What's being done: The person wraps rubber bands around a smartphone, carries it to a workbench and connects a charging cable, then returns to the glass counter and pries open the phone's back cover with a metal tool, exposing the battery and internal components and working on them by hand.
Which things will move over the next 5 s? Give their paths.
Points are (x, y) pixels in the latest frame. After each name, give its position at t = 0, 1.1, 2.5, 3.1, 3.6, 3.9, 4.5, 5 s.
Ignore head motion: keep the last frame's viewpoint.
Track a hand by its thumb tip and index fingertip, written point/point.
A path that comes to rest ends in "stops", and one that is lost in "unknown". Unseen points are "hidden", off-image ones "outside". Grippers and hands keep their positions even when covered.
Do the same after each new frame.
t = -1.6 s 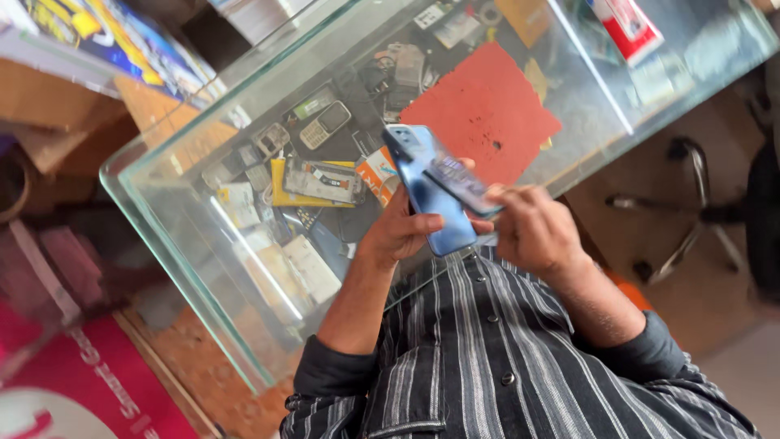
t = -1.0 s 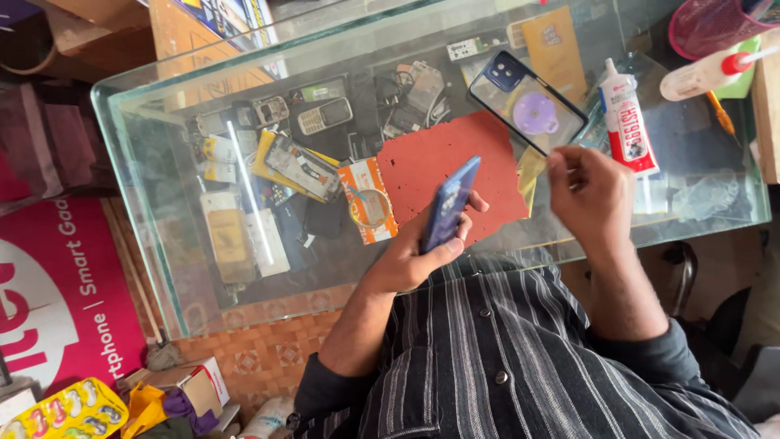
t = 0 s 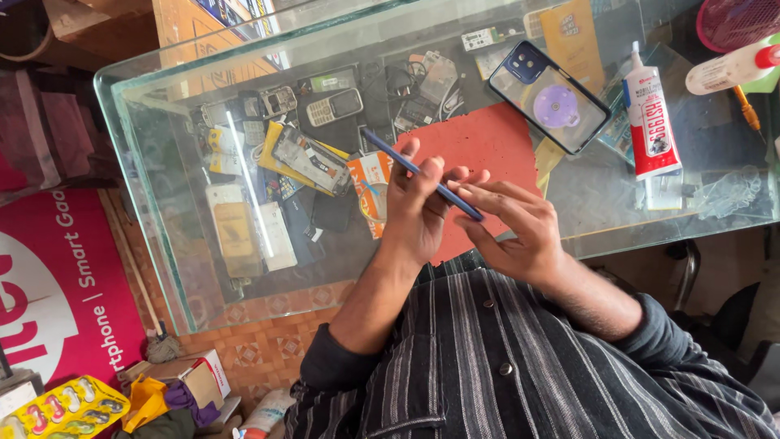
blue smartphone: (422, 173) (420, 174) (401, 162) (408, 157) (428, 164) (429, 167) stops
small black SIM tray: hidden hidden (474, 185) (561, 98) (560, 90) stops
left hand: (425, 167)/(420, 151) (424, 152)/(433, 169) (412, 139)/(404, 152) (413, 137)/(410, 144) (427, 140)/(425, 155) (421, 142)/(432, 165) stops
right hand: (468, 219)/(472, 194) (485, 211)/(481, 201) (487, 196)/(490, 183) (567, 117)/(577, 100) (482, 197)/(469, 173) (482, 194)/(468, 173) stops

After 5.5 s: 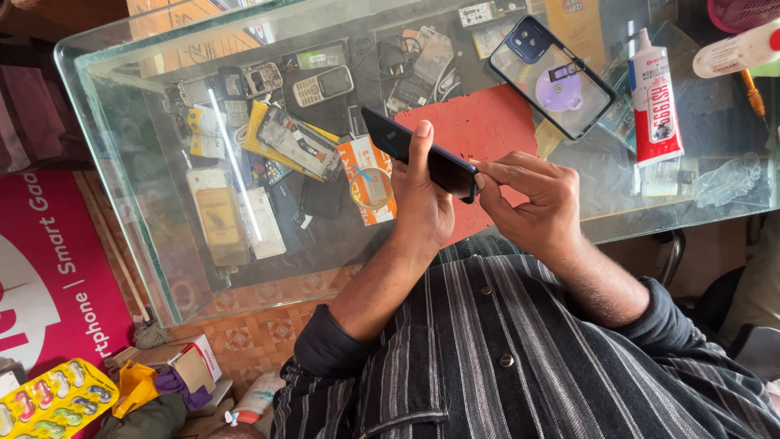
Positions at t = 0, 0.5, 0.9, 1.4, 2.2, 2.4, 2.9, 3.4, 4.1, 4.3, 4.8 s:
blue smartphone: (419, 155) (418, 151) (416, 143) (437, 150) (434, 162) (429, 163) (424, 163) (423, 165) (406, 150) (429, 159) (475, 192)
left hand: (419, 129)/(428, 146) (434, 134)/(421, 143) (460, 146)/(415, 129) (442, 130)/(442, 144) (411, 134)/(445, 155) (415, 136)/(444, 152) (417, 133)/(433, 149) (418, 137)/(435, 154) (410, 140)/(407, 146) (391, 129)/(438, 150) (409, 162)/(476, 194)
right hand: (483, 176)/(476, 161) (491, 188)/(479, 179) (488, 198)/(480, 195) (487, 178)/(477, 170) (492, 182)/(484, 170) (494, 184)/(485, 168) (495, 189)/(486, 173) (492, 189)/(485, 174) (503, 204)/(490, 168) (480, 208)/(481, 170) (511, 209)/(531, 177)

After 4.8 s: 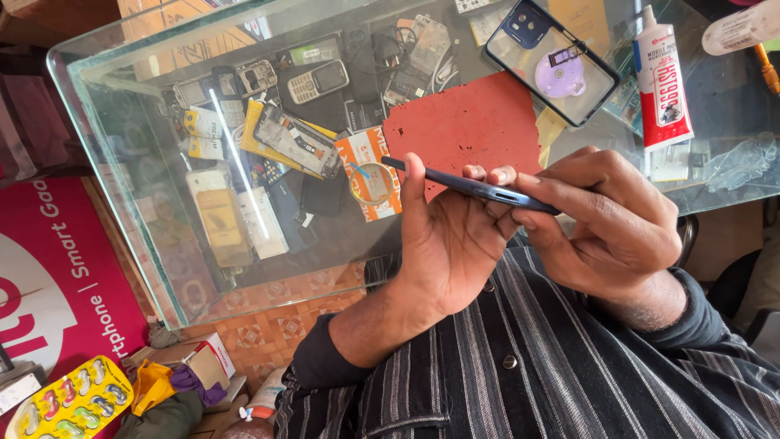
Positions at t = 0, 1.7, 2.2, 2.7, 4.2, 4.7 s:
blue smartphone: (473, 187) (461, 161) (446, 157) (442, 158) (476, 159) (475, 156)
long metal pry tool: hidden hidden hidden hidden (649, 191) (634, 222)
left hand: (405, 157)/(474, 189) (486, 196)/(452, 126) (490, 163)/(445, 127) (487, 162)/(436, 132) (523, 182)/(484, 150) (522, 177)/(484, 148)

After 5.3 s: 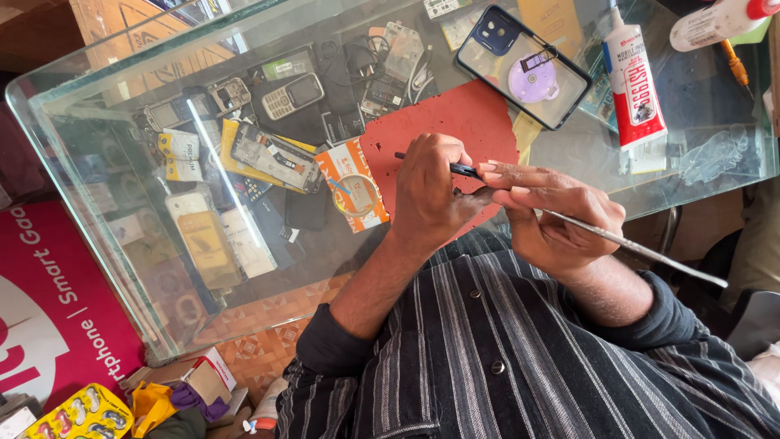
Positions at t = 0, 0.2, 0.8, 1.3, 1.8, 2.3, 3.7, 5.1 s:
blue smartphone: (453, 168) (454, 167) (445, 169) (452, 174) (411, 152) (388, 151) (390, 150) (410, 152)
long metal pry tool: (607, 235) (597, 242) (514, 271) (595, 255) (580, 174) (564, 173) (545, 150) (501, 133)
left hand: (502, 181)/(462, 159) (495, 178)/(461, 158) (476, 170)/(449, 161) (491, 188)/(454, 159) (369, 148)/(347, 127) (389, 137)/(329, 119) (387, 134)/(324, 126) (430, 147)/(365, 130)
right hand: (500, 185)/(520, 186) (492, 186)/(512, 188) (464, 201)/(473, 201) (491, 195)/(517, 198) (514, 167)/(530, 164) (495, 171)/(504, 165) (467, 151)/(479, 159) (458, 144)/(470, 141)

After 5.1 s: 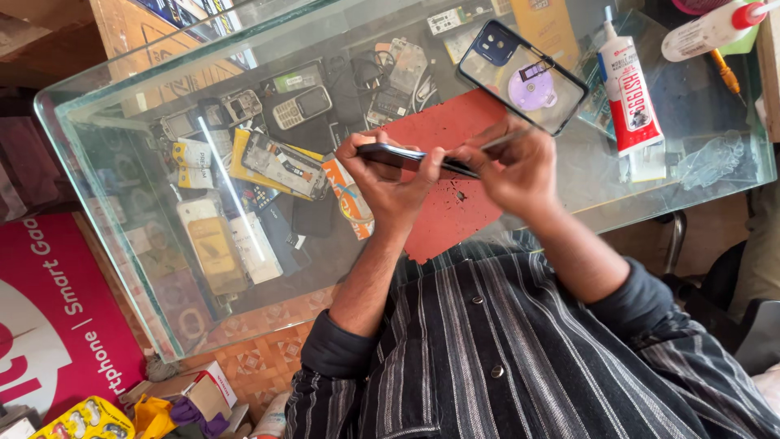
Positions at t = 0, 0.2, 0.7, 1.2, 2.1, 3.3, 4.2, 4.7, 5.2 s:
blue smartphone: (414, 159) (419, 161) (410, 157) (436, 167) (453, 181) (463, 185) (477, 187) (482, 175) (473, 170)
long metal pry tool: (502, 140) (503, 154) (501, 208) (534, 145) (625, 225) (625, 241) (630, 257) (524, 288) (613, 219)
left hand: (434, 154)/(371, 137) (440, 159)/(379, 135) (454, 168)/(388, 136) (467, 167)/(401, 143) (483, 186)/(436, 161) (491, 193)/(449, 169) (499, 198)/(468, 152) (503, 184)/(486, 140) (451, 192)/(415, 165)
right hand: (461, 151)/(472, 148) (468, 157)/(479, 154) (444, 172)/(470, 181) (464, 154)/(481, 155) (506, 195)/(527, 195) (500, 197)/(525, 201) (498, 199)/(525, 203) (487, 198)/(507, 203) (509, 174)/(534, 175)

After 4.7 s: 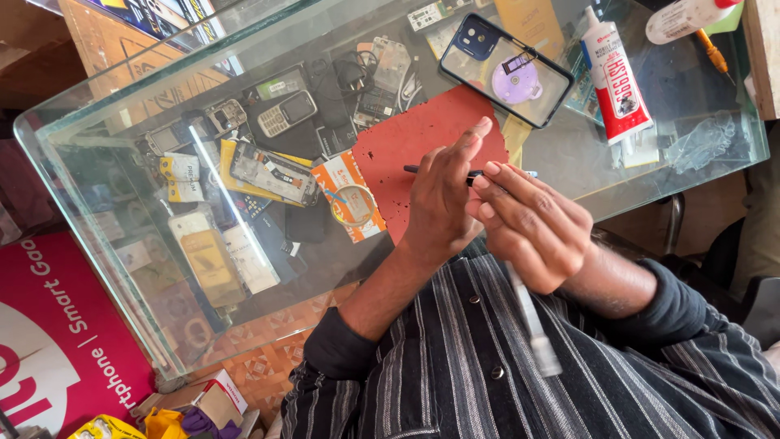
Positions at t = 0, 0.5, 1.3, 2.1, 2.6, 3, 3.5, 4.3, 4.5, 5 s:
blue smartphone: (470, 173) (461, 169) (414, 170) (404, 158) (400, 161) (401, 162) (418, 167) (401, 184) (401, 184) (412, 170)
long metal pry tool: (518, 287) (605, 210) (573, 227) (490, 244) (500, 232) (508, 212) (536, 157) (490, 205) (489, 207) (480, 181)
blue phone back cover: hidden hidden hidden hidden hidden hidden hidden (407, 160) (406, 158) (425, 156)
left hand: (493, 180)/(472, 138) (443, 191)/(405, 165) (450, 193)/(364, 131) (458, 179)/(369, 129) (461, 180)/(363, 133) (463, 181)/(364, 133) (466, 186)/(365, 137) (432, 204)/(344, 138) (431, 203)/(344, 139) (416, 193)/(370, 135)
right hand: (476, 198)/(496, 202) (498, 170)/(523, 170) (490, 206)/(511, 200) (434, 187)/(452, 187) (438, 181)/(455, 186) (441, 179)/(459, 183) (457, 165)/(469, 164) (450, 197)/(443, 173) (449, 197)/(443, 172) (443, 202)/(450, 145)

